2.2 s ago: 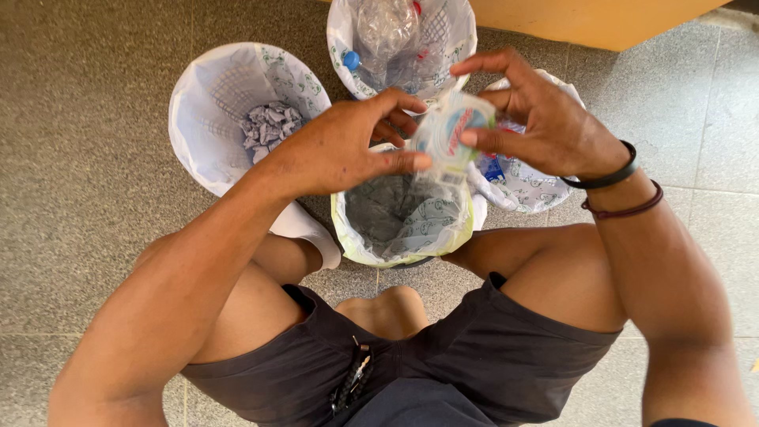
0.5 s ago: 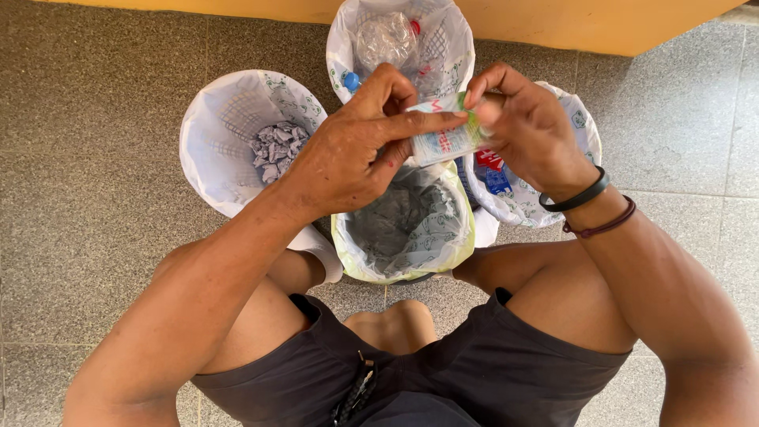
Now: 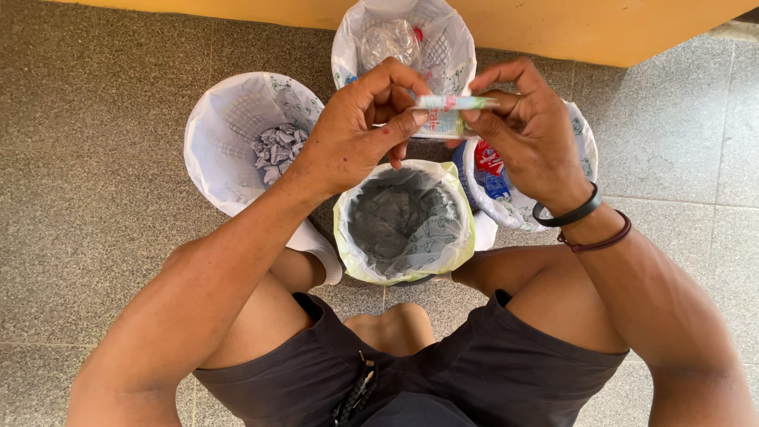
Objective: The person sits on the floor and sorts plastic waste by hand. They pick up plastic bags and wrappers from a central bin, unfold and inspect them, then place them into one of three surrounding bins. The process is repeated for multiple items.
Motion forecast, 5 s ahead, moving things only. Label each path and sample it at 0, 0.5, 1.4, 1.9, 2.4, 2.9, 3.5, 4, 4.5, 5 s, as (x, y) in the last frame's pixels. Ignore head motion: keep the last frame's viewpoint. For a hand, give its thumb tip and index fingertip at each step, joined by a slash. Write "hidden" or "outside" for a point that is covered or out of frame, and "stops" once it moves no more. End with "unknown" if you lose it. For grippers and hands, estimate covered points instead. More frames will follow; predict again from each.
Le Minerale bottle label: (448, 115) (451, 116) (478, 123) (496, 163) stops
clear plastic bag with black print: hidden hidden hidden hidden hidden (382, 216) (419, 158) (470, 123) (418, 138) (416, 155)
left hand: (424, 120)/(427, 102) (416, 144)/(441, 133) (400, 192)/(433, 210) (385, 163)/(383, 125) (380, 158)/(376, 120) (379, 160)/(375, 123) (416, 134)/(395, 126) (428, 122)/(421, 118) (382, 90)/(406, 63) (403, 101)/(433, 90)
right hand: (468, 114)/(475, 88) (503, 114)/(490, 118) (488, 119)/(488, 99) (499, 144)/(511, 113) (393, 239)/(386, 226) (424, 211)/(425, 204) (505, 125)/(466, 106) (548, 111)/(544, 74) (504, 174)/(489, 175) (476, 155)/(481, 100)

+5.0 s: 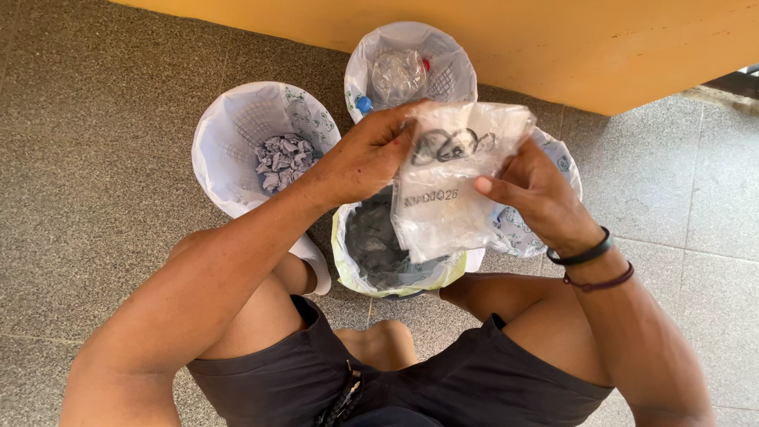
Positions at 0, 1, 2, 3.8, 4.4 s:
clear plastic bag with black print: (454, 178) (453, 171) (537, 168) (493, 201) (493, 201)
left hand: (426, 127)/(452, 120) (436, 169)/(434, 121) (413, 204)/(418, 177) (366, 212)/(360, 174) (370, 213)/(363, 177)
right hand: (489, 182)/(494, 133) (496, 168)/(495, 132) (539, 201)/(541, 168) (350, 219)/(365, 205) (377, 245)/(385, 230)

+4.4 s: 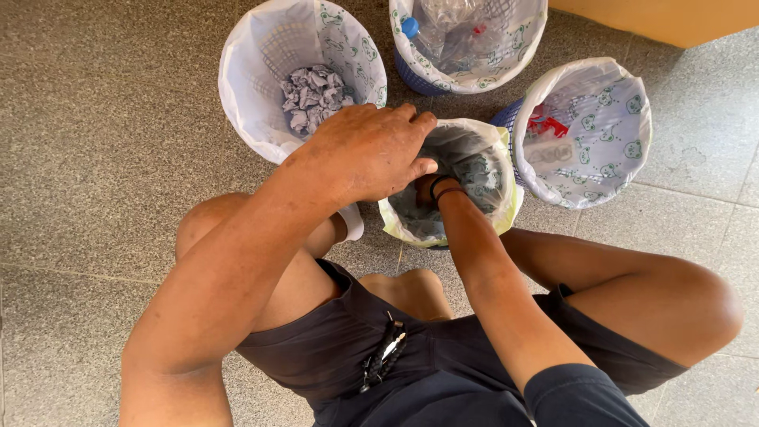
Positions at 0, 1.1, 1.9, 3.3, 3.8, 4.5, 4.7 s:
crumpled thin whitish plastic film: hidden (476, 181) (508, 163) (539, 144) (489, 153) (505, 159) (504, 164)
left hand: (431, 168)/(423, 124) (479, 192)/(463, 129) (461, 147)/(481, 131) (481, 153)/(518, 109) (499, 142)/(465, 54) (479, 128)/(485, 138) (475, 125)/(487, 135)
right hand: (408, 196)/(416, 180) (491, 181)/(492, 170) (541, 155)/(526, 108) (552, 180)/(589, 116) (502, 221)/(524, 203) (547, 171)/(581, 157) (533, 194)/(565, 189)

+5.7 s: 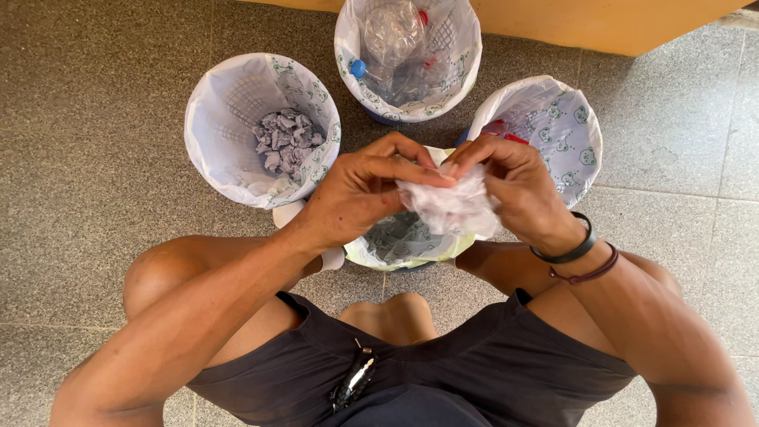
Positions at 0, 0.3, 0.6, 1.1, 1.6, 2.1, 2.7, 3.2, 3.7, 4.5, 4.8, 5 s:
crumpled thin whitish plastic film: (451, 202) (451, 196) (439, 162) (424, 164) (429, 185) (517, 150) (497, 158) hidden hidden hidden hidden hidden
clear plastic bag with green recycling logo: hidden hidden hidden hidden hidden hidden hidden hidden hidden (444, 194) (435, 170) (431, 154)
left hand: (420, 204)/(434, 181) (404, 206)/(451, 201) (401, 185)/(452, 168) (415, 162)/(432, 144) (429, 205)/(414, 174) (394, 162)/(400, 143) (388, 176)/(386, 148) (375, 177)/(363, 148) (364, 175)/(359, 143) (424, 194)/(416, 155) (406, 162)/(397, 123) (385, 138)/(388, 107)
right hand: (465, 184)/(458, 174) (479, 165)/(462, 160) (465, 171)/(457, 148) (443, 206)/(441, 190) (439, 188)/(435, 168) (556, 151)/(539, 147) (489, 148)/(487, 129) (394, 171)/(378, 149) (372, 182)/(377, 172) (473, 203)/(464, 175) (467, 181)/(459, 155) (467, 177)/(461, 138)

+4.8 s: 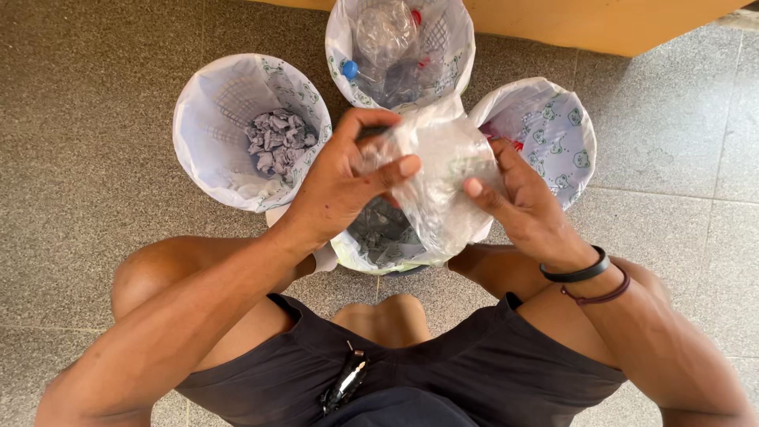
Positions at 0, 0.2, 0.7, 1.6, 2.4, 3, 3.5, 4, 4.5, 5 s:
clear plastic bag with green recycling logo: (436, 172) (433, 156) (419, 177) (464, 152) (466, 202) (420, 262) (433, 164) (421, 197) (456, 192) (422, 174)
left hand: (408, 164)/(399, 125) (387, 140)/(389, 110) (416, 182)/(409, 157) (391, 184)/(409, 130) (371, 192)/(381, 173) (341, 233)/(347, 244) (428, 209)/(425, 156) (421, 209)/(418, 178) (425, 226)/(458, 227) (399, 155)/(408, 147)
right hand: (468, 184)/(460, 157) (468, 180)/(462, 140) (440, 206)/(430, 153) (527, 156)/(502, 108) (544, 173)/(540, 171) (447, 267)/(438, 248) (447, 187)/(451, 182) (444, 196)/(467, 155) (450, 202)/(466, 189) (450, 180)/(432, 156)

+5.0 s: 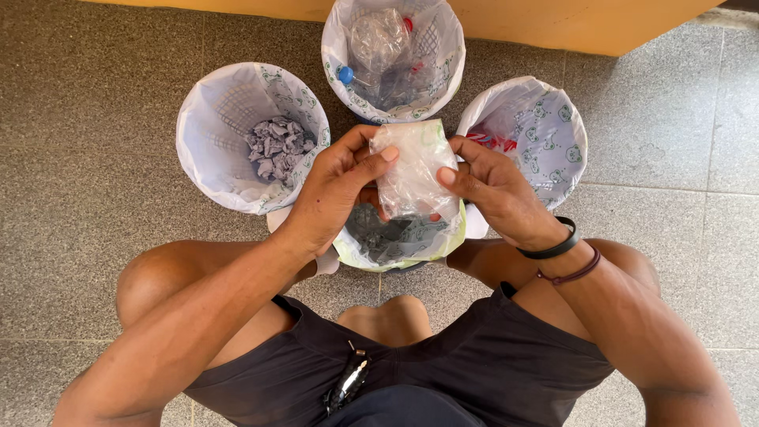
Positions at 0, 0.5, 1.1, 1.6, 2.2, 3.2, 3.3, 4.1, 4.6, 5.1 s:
clear plastic bag with green recycling logo: (415, 170) (674, 136) (419, 199) (460, 126) (481, 161) hidden hidden hidden hidden hidden
small crinkled transparent wrapper: hidden hidden hidden hidden hidden hidden (390, 204) (417, 136) (424, 176) (416, 170)
left hand: (391, 151)/(400, 143) (407, 177)/(426, 164) (409, 204)/(432, 171) (410, 185)/(417, 154) (382, 187)/(381, 158) (356, 198)/(353, 162) (357, 196)/(353, 162) (400, 172)/(394, 162) (380, 187)/(412, 178) (397, 176)/(398, 149)
right hand: (442, 174)/(424, 152) (669, 86)/(631, 133) (445, 180)/(443, 173) (495, 124)/(488, 116) (474, 175)/(480, 151) (382, 205)/(380, 198) (410, 202)/(392, 201) (419, 166)/(410, 154) (453, 142)/(431, 149) (420, 174)/(418, 157)

